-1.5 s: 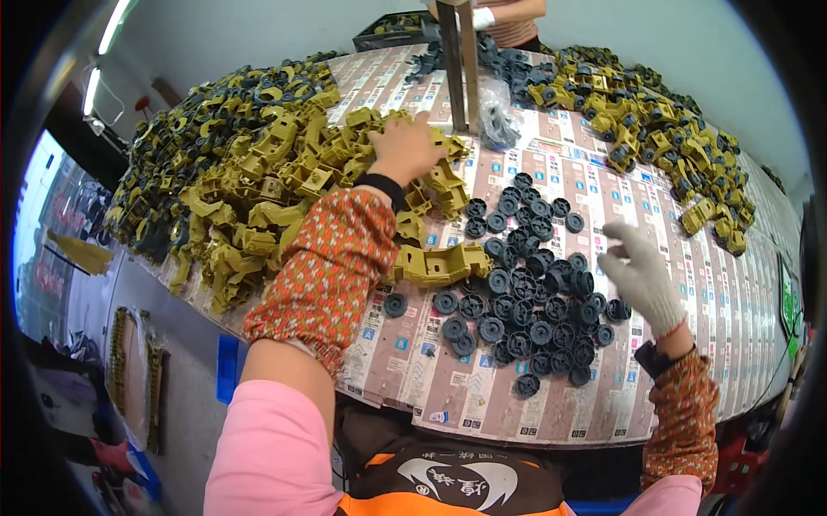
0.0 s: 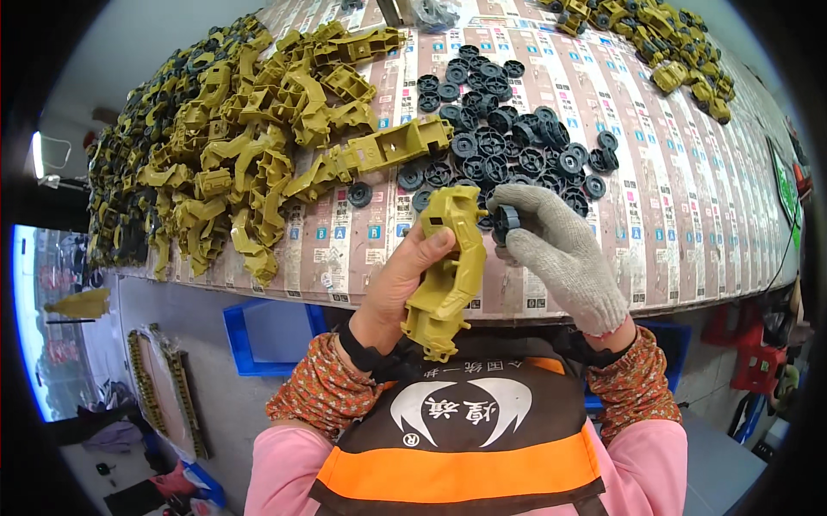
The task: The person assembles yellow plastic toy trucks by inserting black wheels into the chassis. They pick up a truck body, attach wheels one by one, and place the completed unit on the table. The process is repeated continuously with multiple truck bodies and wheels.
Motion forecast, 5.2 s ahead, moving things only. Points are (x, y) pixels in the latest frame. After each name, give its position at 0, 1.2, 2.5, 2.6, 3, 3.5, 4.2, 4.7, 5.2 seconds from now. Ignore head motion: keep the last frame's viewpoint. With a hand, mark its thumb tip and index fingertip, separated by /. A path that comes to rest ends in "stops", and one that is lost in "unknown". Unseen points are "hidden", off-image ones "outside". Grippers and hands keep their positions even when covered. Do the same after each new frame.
yellow toy truck body: (447, 271) (502, 288) (455, 257) (456, 258) (484, 271) (466, 271) (505, 313) (512, 301) (486, 283)
black toy wheel: (504, 224) (521, 244) (465, 196) (467, 196) hidden hidden hidden hidden hidden
black toy wheel: hidden hidden (500, 289) (498, 292) hidden hidden hidden hidden (462, 237)
black toy wheel: hidden hidden hidden hidden hidden hidden (493, 244) (508, 244) (521, 243)
left hand: (442, 231)/(462, 214) (510, 311)/(496, 242) (463, 228)/(446, 203) (470, 235)/(442, 200) (511, 282)/(468, 208) (460, 242)/(440, 208) (517, 298)/(525, 259) (511, 320)/(483, 220) (490, 301)/(486, 236)
right hand: (510, 238)/(499, 198) (527, 293)/(525, 246) (507, 312)/(501, 274) (507, 321)/(502, 272) (501, 340)/(494, 293) (535, 250)/(516, 225) (492, 260)/(489, 222) (527, 246)/(527, 233) (519, 252)/(522, 236)

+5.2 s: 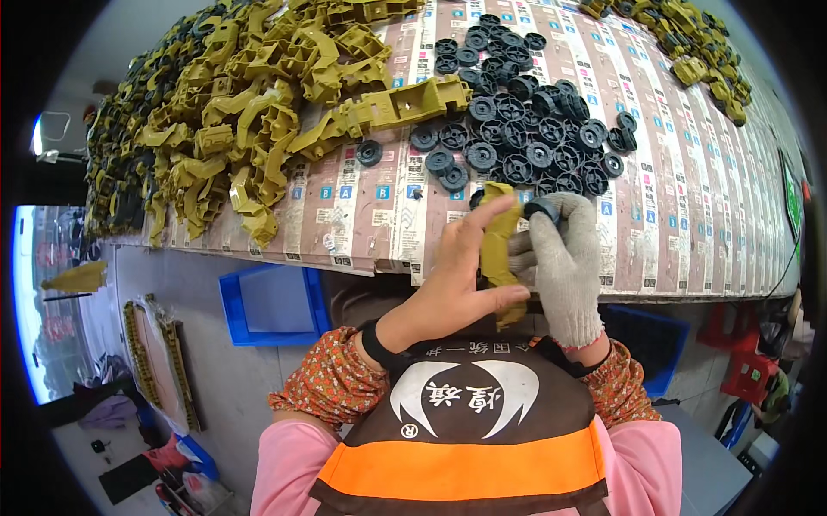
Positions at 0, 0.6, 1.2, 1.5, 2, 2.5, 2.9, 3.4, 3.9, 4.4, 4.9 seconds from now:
yellow toy truck body: (501, 252) (471, 264) (468, 230) (470, 261) (479, 259) (490, 269) (449, 237) (439, 223) stops
black toy wheel: (478, 201) (476, 313) (468, 276) (464, 257) (455, 224) (473, 232) hidden hidden hidden (386, 194) (387, 199)
black toy wheel: (540, 213) (561, 193) (517, 259) (523, 213) (515, 228) (524, 242) (466, 181) (445, 166) stops
black toy wheel: hidden hidden hidden hidden hidden hidden (576, 188) (504, 263) (497, 265) (494, 259) (496, 256)
left hand: (503, 271)/(505, 201) (468, 228)/(485, 196) (465, 205)/(459, 172) (457, 212)/(477, 201) (502, 247)/(465, 194) (514, 258)/(486, 200) (451, 202)/(444, 181) (445, 192)/(421, 167) (448, 197)/(407, 162) (442, 198)/(406, 165) (452, 206)/(392, 159)
right hand: (537, 221)/(540, 206) (549, 204)/(553, 178) (521, 259)/(523, 239) (530, 226)/(528, 200) (519, 252)/(521, 215) (551, 229)/(548, 213) (570, 191)/(580, 178) (504, 274)/(501, 246) (505, 284)/(497, 244) (508, 276)/(496, 251) (500, 269)/(497, 252)

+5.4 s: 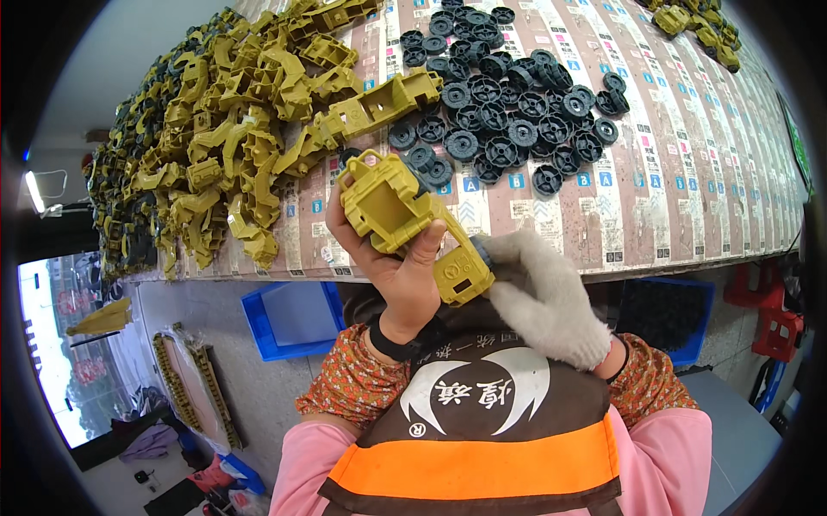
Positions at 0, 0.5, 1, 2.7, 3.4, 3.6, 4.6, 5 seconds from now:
yellow toy truck body: (416, 230) (432, 188) outside hidden hidden hidden hidden hidden
yellow toy truck body: (384, 104) (384, 104) (384, 104) (354, 89) (437, 214) (443, 222) (446, 233) (462, 236)
black toy wheel: hidden hidden hidden (586, 179) (540, 193) (507, 183) (496, 184) (503, 184)
left hand: (440, 219)/(348, 179) (456, 177)/(357, 143) (405, 145)/(394, 115) (354, 92)/(349, 80) (395, 181)/(453, 170) (394, 188)/(459, 175) (418, 191)/(447, 171) (448, 202)/(456, 167)
right hand: (498, 279)/(490, 250) (486, 266)/(500, 205) (631, 6)/(624, 19) (583, 214)/(583, 189) (547, 217)/(539, 167) (519, 205)/(508, 158) (511, 198)/(500, 157) (516, 196)/(499, 164)

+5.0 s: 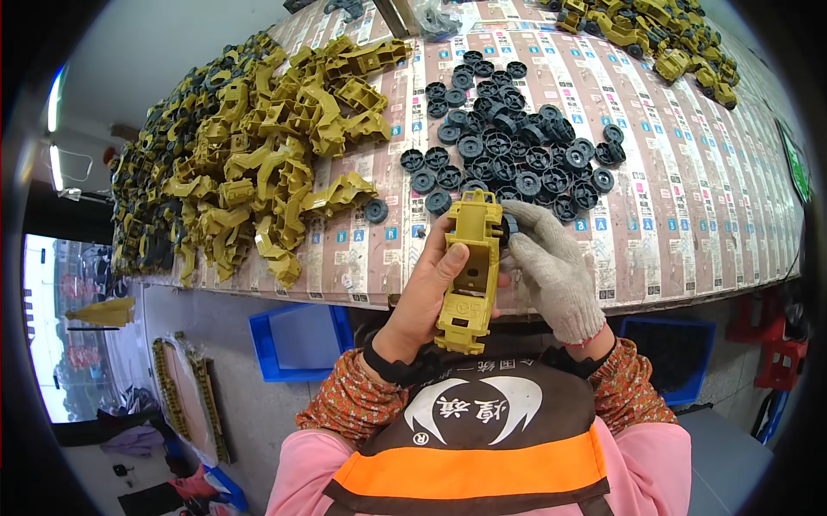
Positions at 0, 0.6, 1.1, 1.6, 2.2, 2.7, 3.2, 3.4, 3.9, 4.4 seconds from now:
yellow toy truck body: (470, 272) (476, 273) (484, 270) (501, 282) (435, 241) (422, 231) (427, 224) (428, 224) (477, 235) (492, 270)
black toy wheel: (508, 228) (514, 230) (510, 232) (529, 261) (439, 194) (412, 176) (424, 169) (427, 169) hidden hidden
black toy wheel: hidden hidden hidden hidden (516, 169) (490, 247) (489, 255) (487, 255) hidden hidden
left hand: (460, 241)/(468, 212) (465, 245)/(468, 214) (495, 268)/(473, 220) (513, 287)/(496, 239) (443, 225)/(432, 202) (424, 208)/(416, 192) (444, 211)/(408, 187) (448, 213)/(405, 184) (499, 261)/(430, 200) (518, 279)/(513, 208)
right hand: (518, 239)/(506, 210) (524, 241)/(513, 211) (519, 252)/(516, 218) (532, 280)/(525, 243) (537, 187)/(520, 173) (504, 254)/(490, 219) (503, 261)/(489, 237) (501, 262)/(489, 240) (510, 300)/(491, 257) (525, 250)/(512, 196)

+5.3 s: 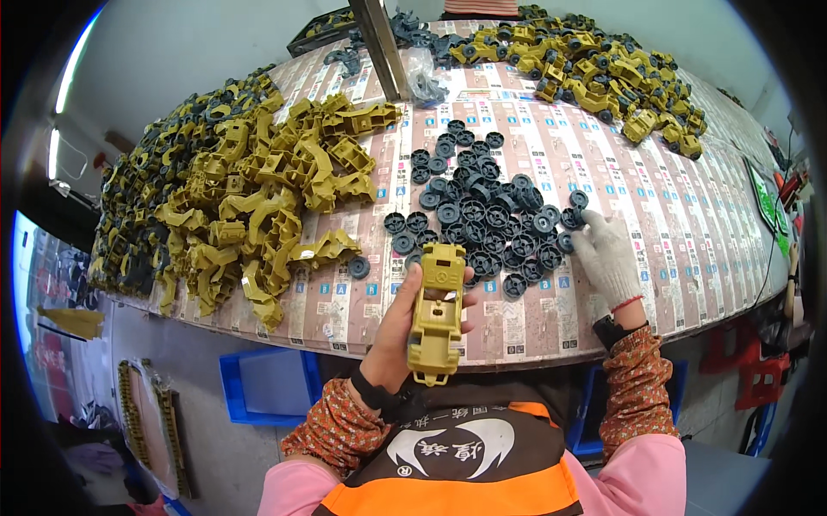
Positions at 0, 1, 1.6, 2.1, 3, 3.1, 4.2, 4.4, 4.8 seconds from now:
yellow toy truck body: (438, 312) (430, 332) (447, 331) (437, 335) (425, 317) (425, 318) (416, 316) (413, 323) (420, 330)
black toy wheel: (413, 346) (406, 363) (423, 363) (416, 370) hidden hidden hidden hidden hidden
black toy wheel: hidden hidden hidden (414, 289) (392, 272) (392, 273) (375, 282) (370, 290) (378, 307)
black toy wheel: (572, 219) (572, 226) (527, 288) (483, 316) (470, 339) (468, 342) (462, 339) (460, 346) (459, 354)
left hand: (414, 266)/(457, 265) (415, 286)/(448, 283) (419, 283)/(469, 291) (419, 295)/(442, 284) (402, 287)/(419, 270) (402, 288)/(417, 268) (399, 292)/(389, 261) (394, 305)/(380, 264) (401, 321)/(383, 272)
right hand: (582, 234)/(587, 217) (580, 232)/(580, 214) (537, 294)/(533, 283) (493, 324)/(493, 305) (476, 350)/(476, 330) (475, 351)/(474, 330) (477, 358)/(471, 331) (477, 369)/(466, 340) (476, 378)/(467, 351)

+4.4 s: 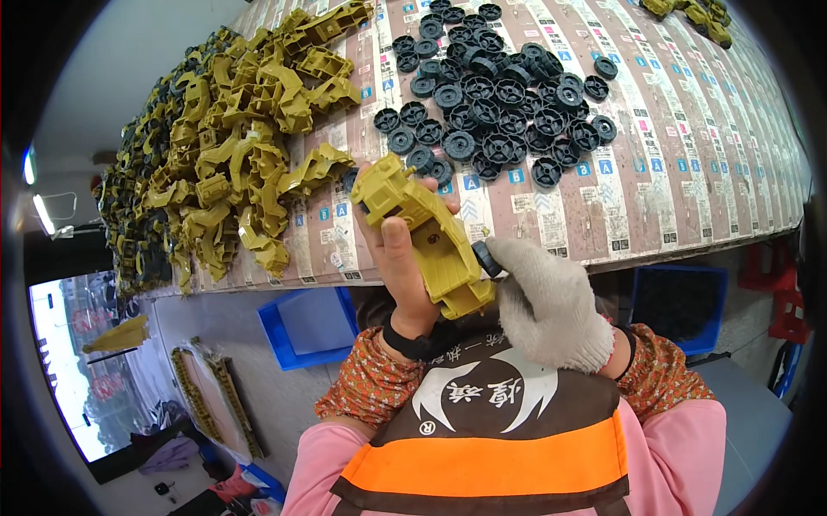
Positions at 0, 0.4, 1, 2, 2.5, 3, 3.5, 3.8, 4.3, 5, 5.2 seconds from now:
yellow toy truck body: (424, 237) (434, 244) (448, 237) (479, 250) (491, 248) (488, 258) (480, 226) (468, 190) (463, 212) (477, 239) (467, 237)
black toy wheel: (362, 206) (376, 225) hidden (446, 206) (465, 220) (472, 210) hidden hidden hidden hidden hidden
black toy wheel: (487, 258) (487, 269) (487, 284) hidden hidden hidden (450, 267) (482, 152) hidden hidden hidden
black toy wheel: hidden hidden (570, 153) (510, 188) (518, 212) (520, 219) hidden hidden hidden (508, 298) (502, 295)
black toy wheel: hidden hidden hidden (583, 132) (583, 132) (583, 132) (583, 132) (583, 132) (585, 140) (529, 176) (530, 178)
left hand: (391, 220)/(372, 172) (404, 239)/(379, 181) (412, 198)/(423, 153) (491, 229)/(451, 164) (511, 244)/(466, 172) (513, 254)/(478, 170) (390, 196)/(468, 169) (481, 207)/(479, 173) (440, 194)/(467, 166) (448, 199)/(494, 194) (436, 199)/(485, 196)
right hand: (512, 285)/(494, 250) (512, 297)/(496, 265) (573, 161)/(570, 150) (516, 199)/(514, 173) (524, 224)/(517, 192) (556, 195)/(543, 159) (545, 243)/(541, 183) (534, 258)/(538, 241) (593, 150)/(587, 120) (534, 184)/(536, 167) (535, 185)/(534, 167)

